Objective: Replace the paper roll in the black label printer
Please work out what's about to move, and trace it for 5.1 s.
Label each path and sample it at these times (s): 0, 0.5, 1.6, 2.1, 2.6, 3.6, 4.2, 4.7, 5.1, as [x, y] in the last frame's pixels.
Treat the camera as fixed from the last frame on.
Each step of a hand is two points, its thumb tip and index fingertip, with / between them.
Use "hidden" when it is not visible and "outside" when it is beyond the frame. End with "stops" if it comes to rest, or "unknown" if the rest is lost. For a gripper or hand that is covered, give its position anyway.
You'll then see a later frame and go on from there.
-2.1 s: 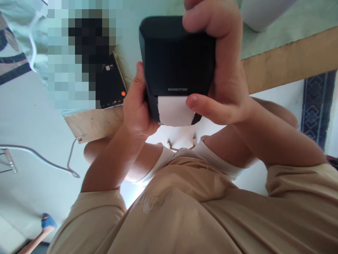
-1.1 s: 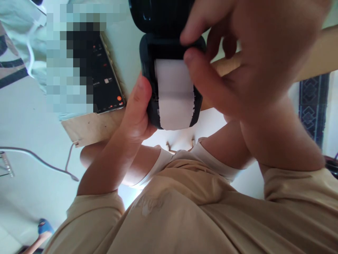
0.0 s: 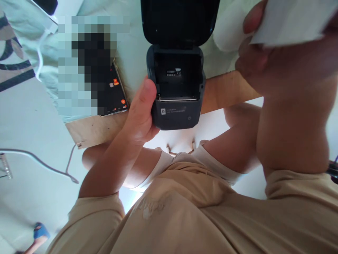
white paper roll with narrow core: [205, 66] [235, 34] [217, 52] stops
thin paper roll with wide black core: [231, 27] hidden hidden [259, 14] [268, 8] [264, 16] [268, 22] [219, 95] [208, 85]
left hand: [155, 64]/[173, 71] [151, 68]/[176, 69] [153, 66]/[178, 76] [155, 66]/[177, 70] [154, 67]/[174, 68] [149, 64]/[173, 69] [159, 72]/[172, 68] [152, 72]/[172, 78] [152, 77]/[166, 72]

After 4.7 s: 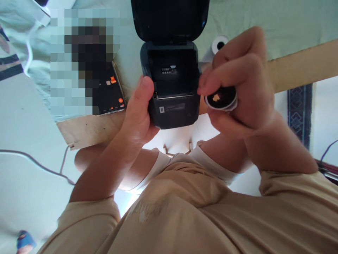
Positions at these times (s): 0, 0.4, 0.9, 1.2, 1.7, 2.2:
thin paper roll with wide black core: [221, 95] [211, 85] [195, 70] [194, 72] [181, 72] [175, 81]
left hand: [153, 70]/[172, 77] [153, 75]/[166, 72] [158, 80]/[165, 73] [160, 81]/[166, 71] [160, 83]/[164, 71] [166, 89]/[163, 75]

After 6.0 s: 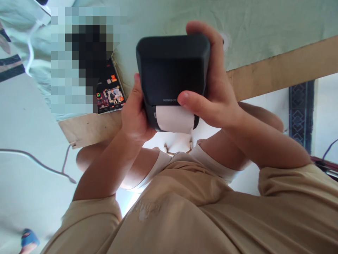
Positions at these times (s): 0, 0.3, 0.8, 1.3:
black label printer: [172, 85] [169, 85] [187, 93] [185, 92]
thin paper roll with wide black core: [174, 116] [170, 118] [189, 87] [184, 86]
left hand: [142, 69]/[166, 75] [134, 63]/[157, 70] [159, 82]/[171, 84] [168, 84]/[172, 71]
right hand: [177, 98]/[183, 29] [175, 113]/[172, 31] unknown

